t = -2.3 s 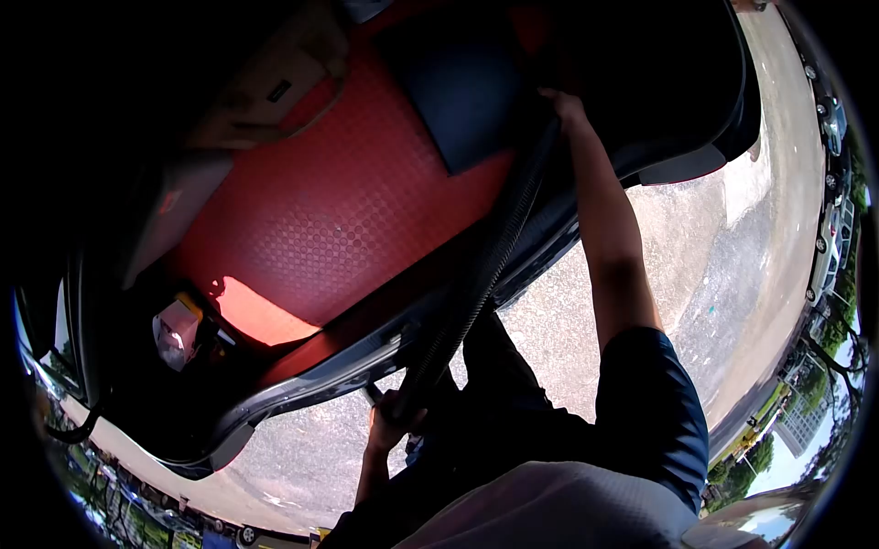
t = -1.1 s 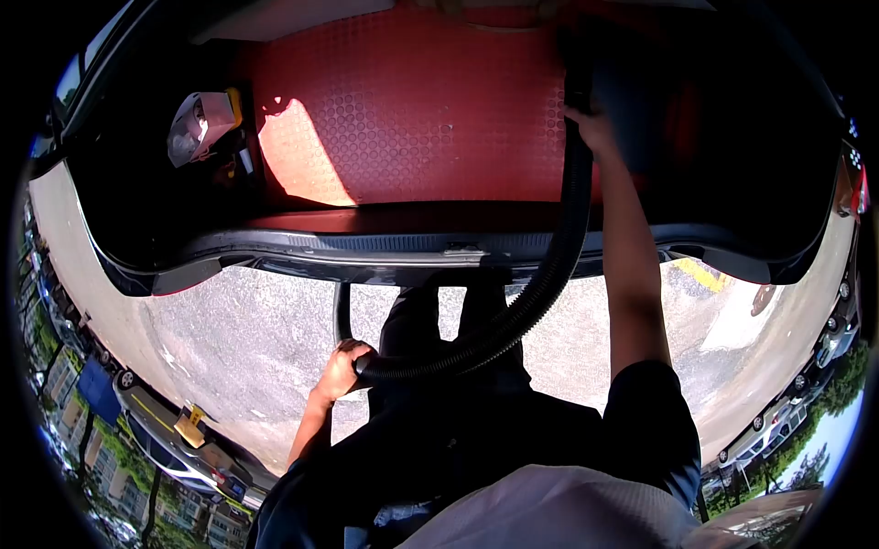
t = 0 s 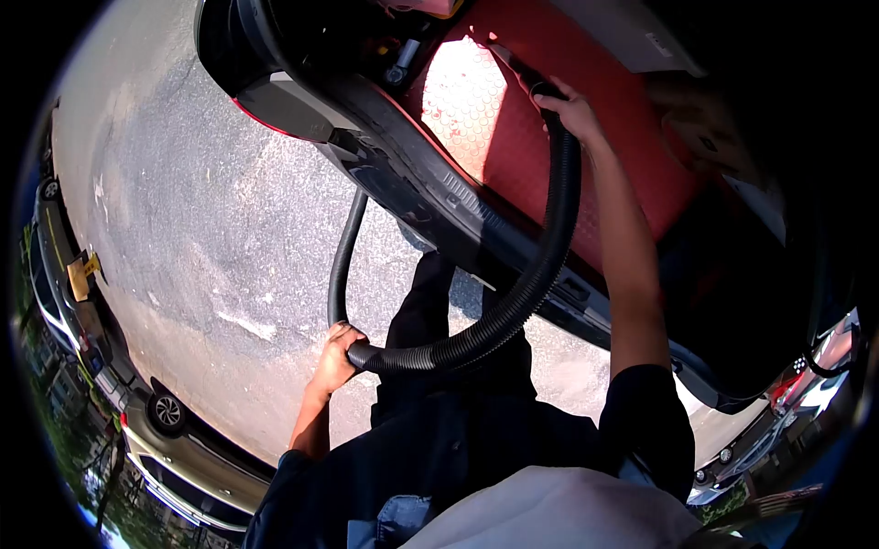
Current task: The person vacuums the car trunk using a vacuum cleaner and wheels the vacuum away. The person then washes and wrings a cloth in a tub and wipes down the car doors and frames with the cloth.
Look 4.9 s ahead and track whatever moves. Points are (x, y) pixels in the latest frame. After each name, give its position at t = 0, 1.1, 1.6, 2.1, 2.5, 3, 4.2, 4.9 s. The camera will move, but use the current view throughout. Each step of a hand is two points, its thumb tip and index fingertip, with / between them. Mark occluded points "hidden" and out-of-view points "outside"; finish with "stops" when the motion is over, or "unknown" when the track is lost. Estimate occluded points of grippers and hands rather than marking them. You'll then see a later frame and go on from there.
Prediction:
black ribbed vacuum hose with nozzle: (501, 323) (545, 405) (490, 371) (530, 395) (520, 354) (551, 412) (556, 410) (504, 447)
left hand: (369, 358)/(364, 342) (388, 355)/(393, 346) (374, 364)/(378, 351) (392, 360)/(397, 348) (396, 364)/(396, 351) (426, 376)/(438, 358) (436, 364)/(448, 347) (414, 361)/(431, 348)
right hand: (537, 99)/(552, 78) (584, 221)/(571, 177) (463, 178)/(460, 141) (610, 267)/(596, 231) (502, 154)/(479, 118) (657, 321)/(647, 290) (653, 335)/(649, 326) (627, 426)/(635, 424)

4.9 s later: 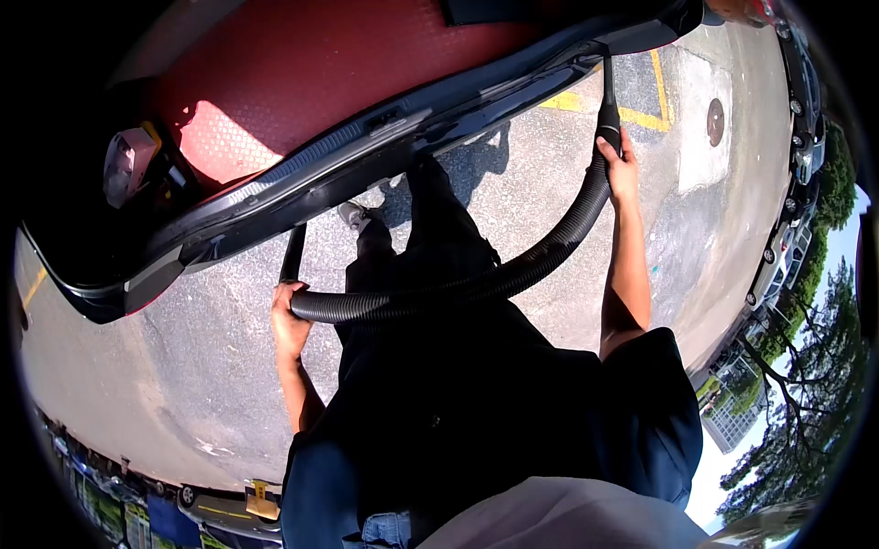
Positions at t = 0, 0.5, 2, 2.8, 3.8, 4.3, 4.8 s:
black ribbed vacuum hose with nozzle: (460, 292) (322, 390) (333, 355) (495, 261) (304, 404) (243, 521) (104, 504)
left hand: (313, 306)/(304, 288) (236, 403)/(223, 398) (256, 387)/(243, 387) (315, 337)/(295, 338) (267, 431)/(253, 435) (206, 509)/(203, 514) outside
right hand: (599, 141)/(616, 131) (403, 227)/(407, 225) (399, 205)/(409, 159) unknown

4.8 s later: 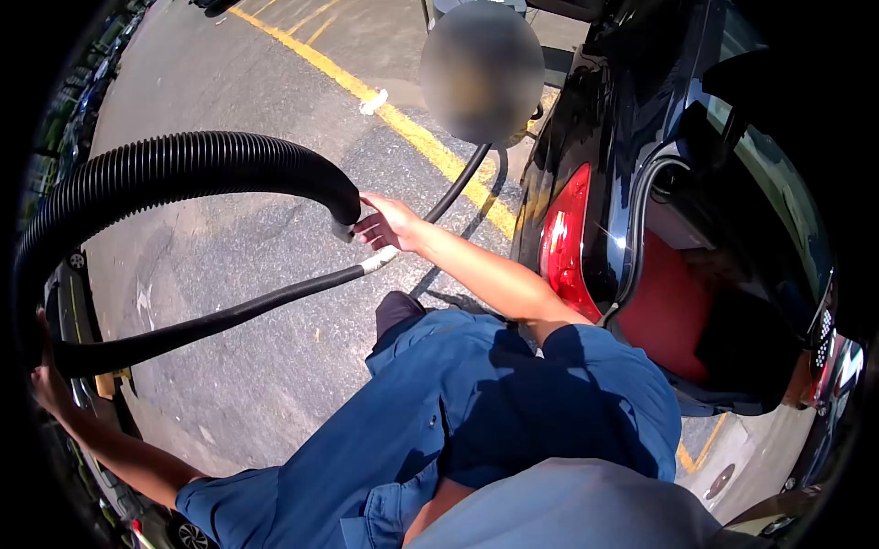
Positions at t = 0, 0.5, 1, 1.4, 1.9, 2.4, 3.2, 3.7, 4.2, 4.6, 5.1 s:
black ribbed vacuum hose with nozzle: (137, 172) (149, 23) outside outside outside outside outside outside (455, 54) (405, 63) (374, 20)
right hand: (365, 194)/(353, 203) (453, 85)/(460, 90) (483, 12)/outside (503, 8)/outside outside outside outside outside (375, 56)/(368, 71) (378, 67)/(368, 78) (376, 20)/(377, 20)

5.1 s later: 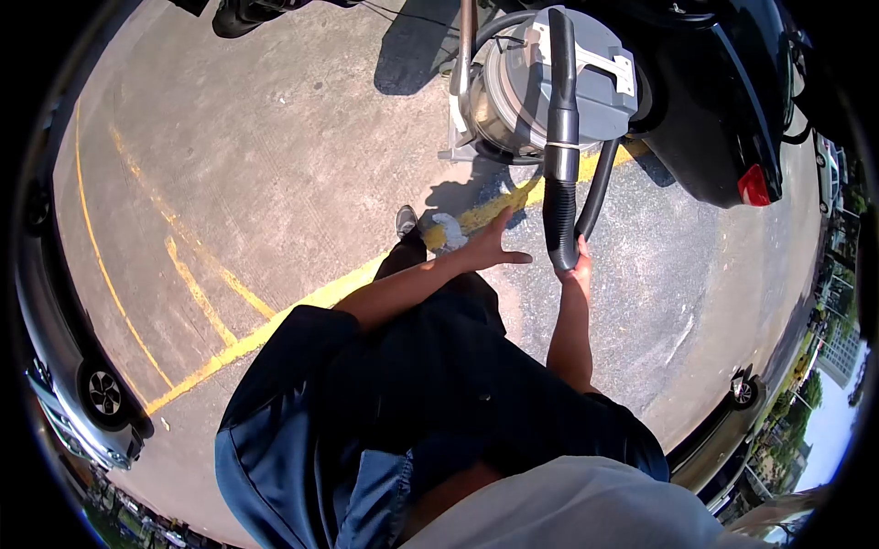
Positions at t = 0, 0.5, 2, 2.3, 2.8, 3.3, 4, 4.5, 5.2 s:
black ribbed vacuum hose with nozzle: (563, 233) (527, 60) (322, 131) (248, 161) (141, 202) (105, 260) (97, 287) (61, 243) hidden
steel canister vacuum cleaner with grey lid: (549, 85) (549, 85) (450, 105) (381, 117) (246, 171) (178, 242) (142, 257) (99, 219) (68, 132)
left hand: (523, 258)/(511, 209) (547, 70)/(513, 35) (264, 370)/(268, 369) (267, 387)/(273, 385) (195, 364)/(198, 363) (173, 374)/(176, 373) (93, 322)/(94, 322) (64, 281)/(68, 280) unknown
right hand: (586, 235)/(570, 231) (521, 150)/(490, 158) (331, 153)/(341, 161) (255, 186)/(267, 193) (162, 248)/(168, 254) (121, 288)/(125, 296) (84, 258)/(86, 263) (58, 210)/(57, 217) unknown

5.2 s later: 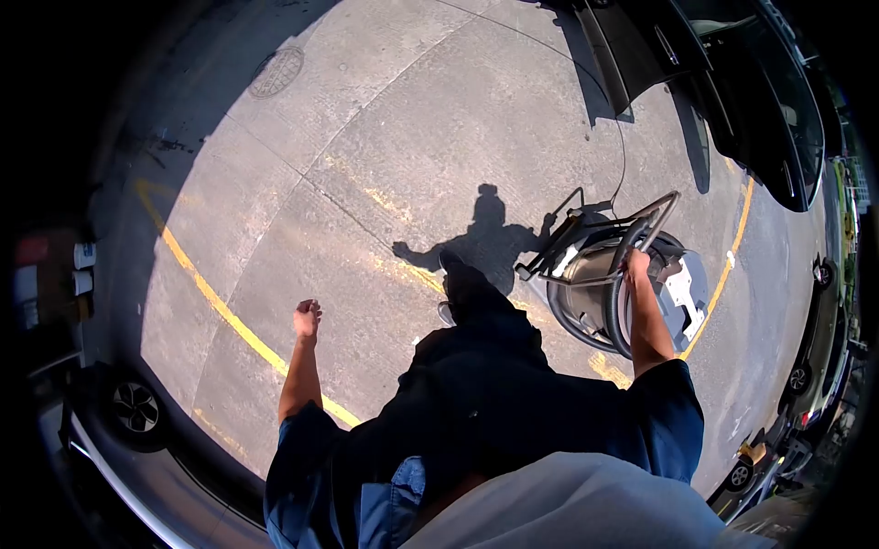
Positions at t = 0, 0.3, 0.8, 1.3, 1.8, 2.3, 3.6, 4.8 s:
black ribbed vacuum hose with nozzle: (614, 288) (588, 252) (527, 172) (435, 69) (350, 26) outside outside outside
steel canister vacuum cleaner with grey lid: (625, 291) (591, 252) (530, 161) (437, 51) outside outside outside outside
left hand: (315, 301)/(316, 301) (299, 224)/(301, 223) (244, 202)/(245, 208) (202, 87)/(204, 86) (192, 69)/(193, 73) (193, 43)/(194, 46) outside outside
right hand: (629, 243)/(625, 253) (593, 179)/(588, 184) (502, 61)/(496, 65) outside outside outside outside outside

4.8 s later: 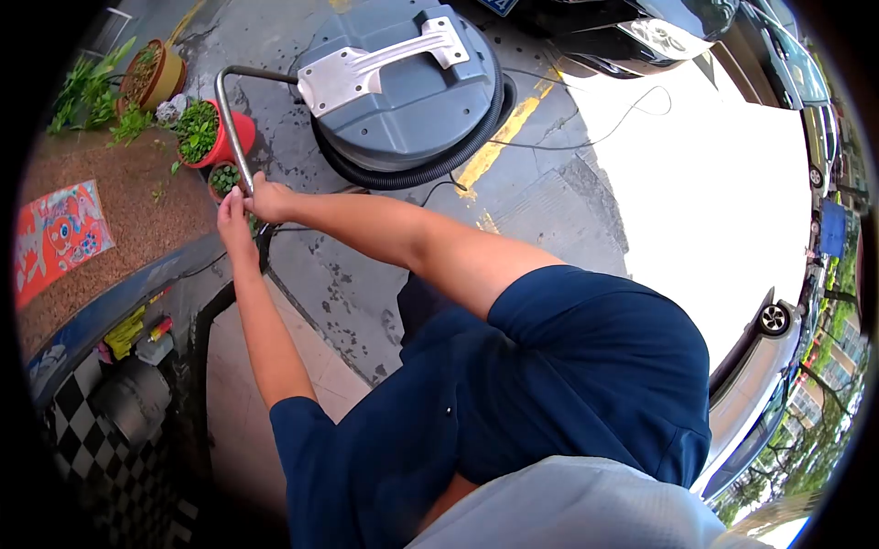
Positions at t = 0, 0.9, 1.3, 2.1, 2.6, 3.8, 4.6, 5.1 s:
steel canister vacuum cleaner with grey lid: (405, 93) (356, 102) (354, 115) (373, 112) (414, 82) (414, 82) (414, 82) (412, 69)
black power cord: (591, 143) (591, 143) (591, 143) (627, 158) (578, 187) (441, 289) (336, 299) (336, 299)
left hand: (234, 192)/(238, 188) (244, 208)/(242, 233) (231, 216)/(214, 244) (277, 197)/(247, 224) (589, 250)/(601, 263) (382, 317)/(371, 301) (369, 411)/(371, 411) (255, 306)/(256, 305)
right hand: (245, 205)/(262, 185) (584, 146)/(585, 147) (562, 89)/(562, 84) (675, 184)/(674, 184) (597, 211)/(594, 205) (522, 276)/(517, 275) (325, 181)/(337, 174) (244, 153)/(249, 129)

